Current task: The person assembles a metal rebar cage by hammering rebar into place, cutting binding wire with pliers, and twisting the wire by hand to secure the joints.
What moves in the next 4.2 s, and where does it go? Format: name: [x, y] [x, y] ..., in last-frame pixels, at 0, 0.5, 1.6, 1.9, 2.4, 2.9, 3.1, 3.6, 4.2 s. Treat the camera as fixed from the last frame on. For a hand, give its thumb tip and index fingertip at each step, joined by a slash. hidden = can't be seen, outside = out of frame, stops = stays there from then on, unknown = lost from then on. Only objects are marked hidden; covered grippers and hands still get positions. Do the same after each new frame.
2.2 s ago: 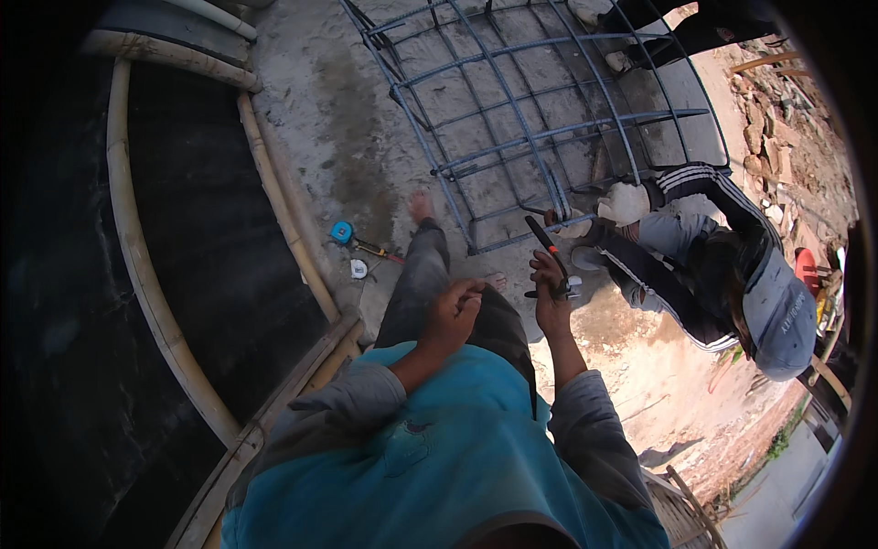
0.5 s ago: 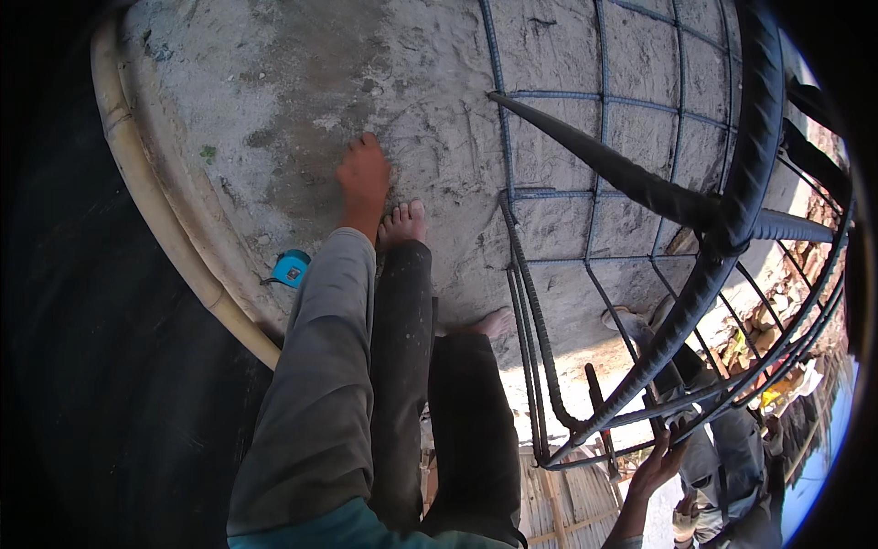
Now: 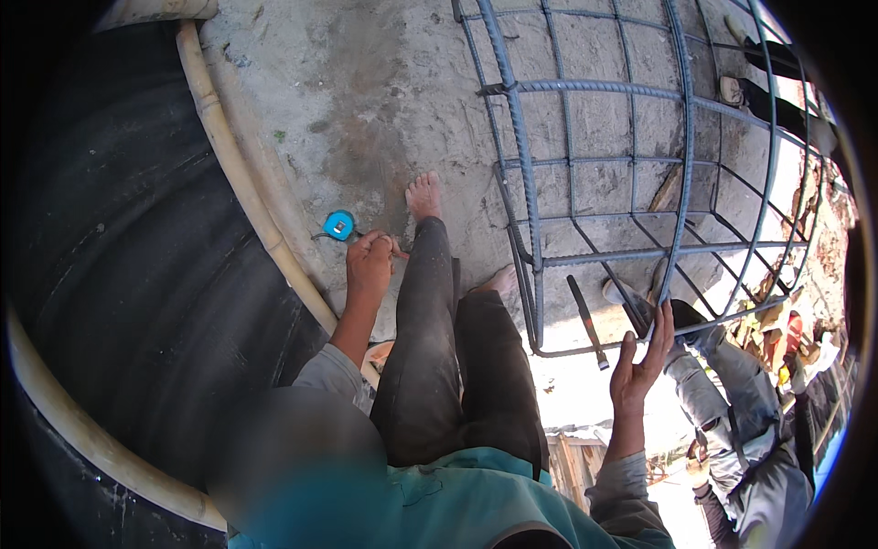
short piece of binding wire: [359, 235] [540, 505] [697, 437] [665, 385] [614, 260] [636, 287] [636, 286] [627, 274] [612, 290]
left hand: [390, 236]/[398, 246] [520, 507]/[519, 505] [701, 410]/[704, 415] [682, 357]/[685, 352] [629, 231]/[615, 212] [661, 255]/[659, 248] [621, 281]/[622, 269] [612, 263]/[615, 240] [675, 261]/[671, 248]
right hand: [628, 338]/[653, 314] [566, 511]/[563, 499] [694, 469]/[687, 456] [653, 411]/[646, 401] [608, 302]/[598, 293] [610, 316]/[604, 309] [633, 315]/[628, 306] [639, 294]/[633, 285] [603, 334]/[593, 326]

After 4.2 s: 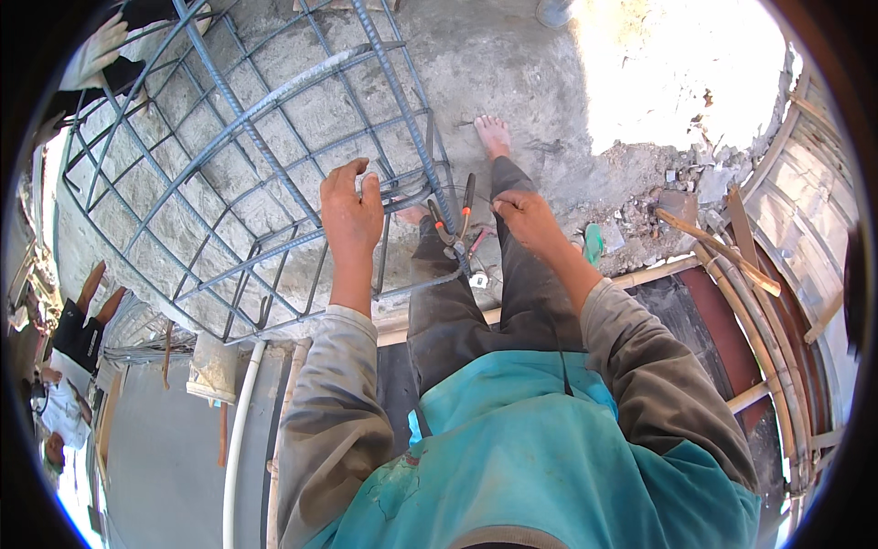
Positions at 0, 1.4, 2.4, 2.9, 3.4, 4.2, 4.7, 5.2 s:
short piece of binding wire: [446, 194] [416, 185] [424, 185] [429, 194] stops
left hand: [370, 178]/[366, 166] [400, 189]/[392, 169] [411, 186]/[414, 178] [424, 194]/[429, 177] [438, 200]/[438, 188] [434, 195]/[432, 189] [428, 191]/[428, 186] [427, 194]/[425, 187]
right hand: [500, 206]/[495, 207] [432, 192]/[426, 193] [437, 192]/[433, 200] [438, 205]/[431, 206] [441, 206]/[432, 211] [450, 192]/[449, 185] [447, 194]/[443, 184] [442, 198]/[438, 194]

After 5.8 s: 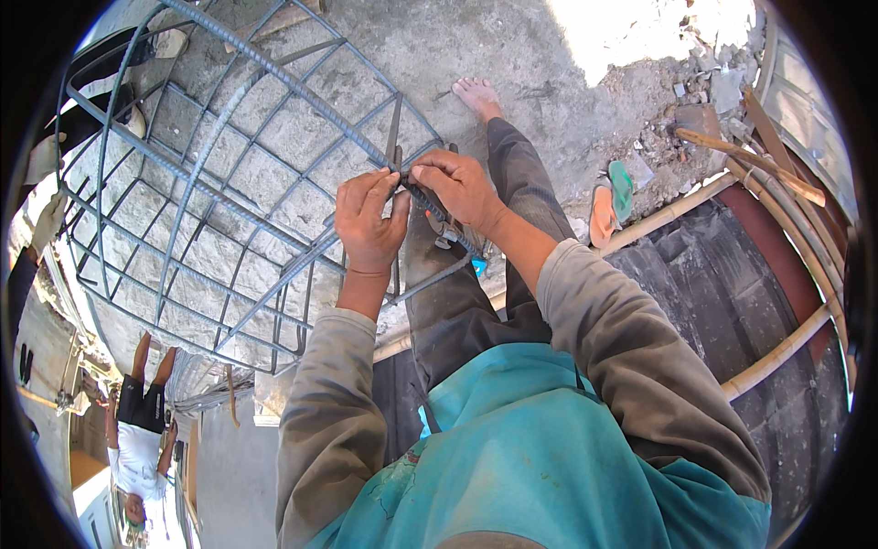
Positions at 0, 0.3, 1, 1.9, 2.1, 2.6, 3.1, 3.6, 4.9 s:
pliers with black and orange handles: [438, 221] [438, 221] [438, 221] [438, 221] [438, 221] [438, 221] [438, 221] [447, 228] [471, 190]
left hand: [402, 192]/[397, 177] [409, 187]/[398, 174] [412, 179]/[405, 175] [404, 183]/[397, 172] [403, 189]/[384, 150] [352, 287]/[322, 266] [411, 289]/[387, 270] [456, 235]/[437, 208] [456, 181]/[476, 182]
right hand: [418, 174]/[416, 176] [414, 167]/[413, 173] [411, 173]/[403, 173] [411, 195]/[414, 183] [405, 191]/[413, 180] [415, 170]/[422, 186] [432, 170]/[432, 155] [483, 207]/[460, 183] [500, 183]/[498, 160]

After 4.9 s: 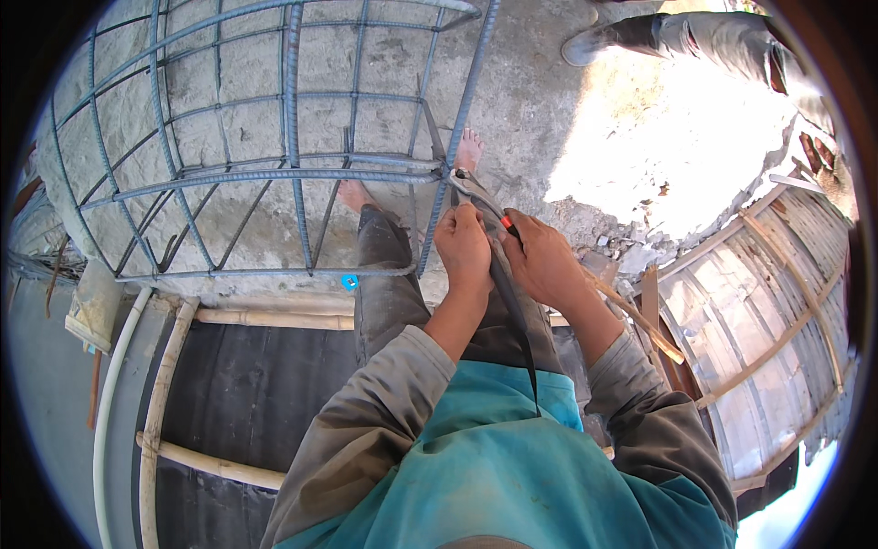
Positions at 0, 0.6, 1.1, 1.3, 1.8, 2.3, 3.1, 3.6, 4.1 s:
pliers with black and orange handles: [499, 222] [490, 232] [476, 239] [480, 238] [498, 242] [512, 235] [487, 237] [522, 222] [501, 237]
left hand: [465, 204]/[479, 216] [477, 214]/[489, 214] [468, 223]/[496, 207] [476, 221]/[498, 208] [504, 210]/[505, 214] [507, 199]/[509, 196] [496, 209]/[495, 216] [520, 200]/[523, 207] [506, 209]/[508, 219]
right hand: [510, 230]/[511, 214] [503, 245]/[504, 223] [491, 252]/[492, 232] [493, 248]/[492, 232] [516, 303]/[517, 280] [532, 300]/[539, 271] [503, 304]/[504, 289] [538, 281]/[560, 246] [509, 297]/[522, 283]

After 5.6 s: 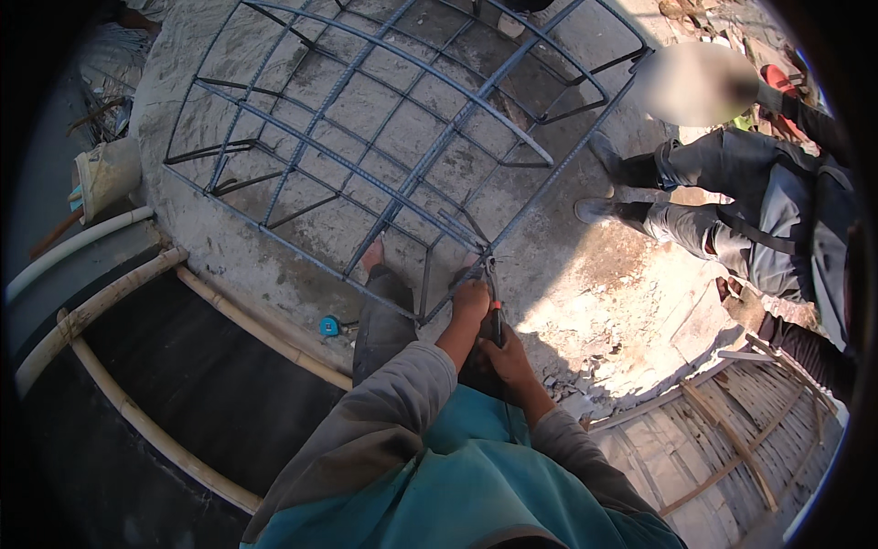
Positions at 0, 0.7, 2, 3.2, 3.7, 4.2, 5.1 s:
pliers with black and orange handles: [495, 305] [524, 311] [527, 240] [493, 221] stops
left hand: [484, 282]/[490, 292] [462, 282]/[462, 277] [353, 357]/[355, 352] [280, 346]/[286, 344] [276, 344]/[282, 342] [216, 311]/[223, 311] [197, 324]/[203, 327]
right hand: [481, 344]/[484, 333] [515, 347]/[513, 323] [525, 249]/[522, 246] [496, 303]/[503, 279] [508, 335]/[514, 320] [389, 291]/[398, 271] [336, 217]/[347, 198]

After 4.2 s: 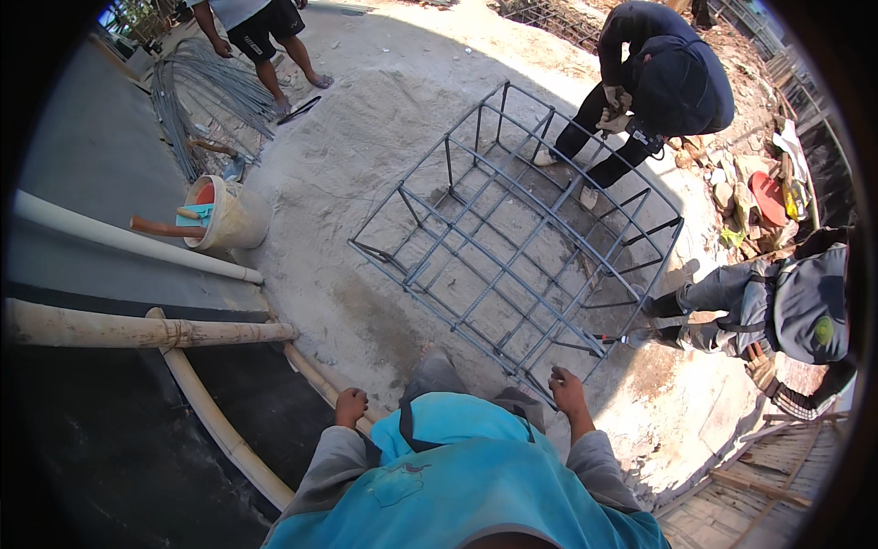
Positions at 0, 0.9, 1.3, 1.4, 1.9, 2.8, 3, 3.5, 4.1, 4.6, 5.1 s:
long piece of binding wire: hidden hidden hidden hidden [339, 199] [300, 236] [338, 238] [397, 296] [380, 321] [400, 221] [423, 205]
left hand: [362, 392]/[365, 394] [343, 398]/[345, 403] [306, 356]/[309, 355] [294, 332]/[297, 331] [338, 214]/[343, 205] [249, 207]/[257, 205] [250, 209]/[258, 207] [291, 211]/[299, 214] [337, 189]/[341, 189] [357, 263]/[359, 261] [378, 171]/[392, 163]
right hand: [552, 380]/[554, 369] [516, 329]/[519, 318] [468, 270]/[480, 260] [447, 243]/[463, 233] [421, 208]/[442, 205] [361, 175]/[352, 176] [426, 195]/[412, 181] [563, 387]/[562, 373] [610, 511]/[619, 499] [391, 160]/[391, 158] [404, 171]/[412, 169]

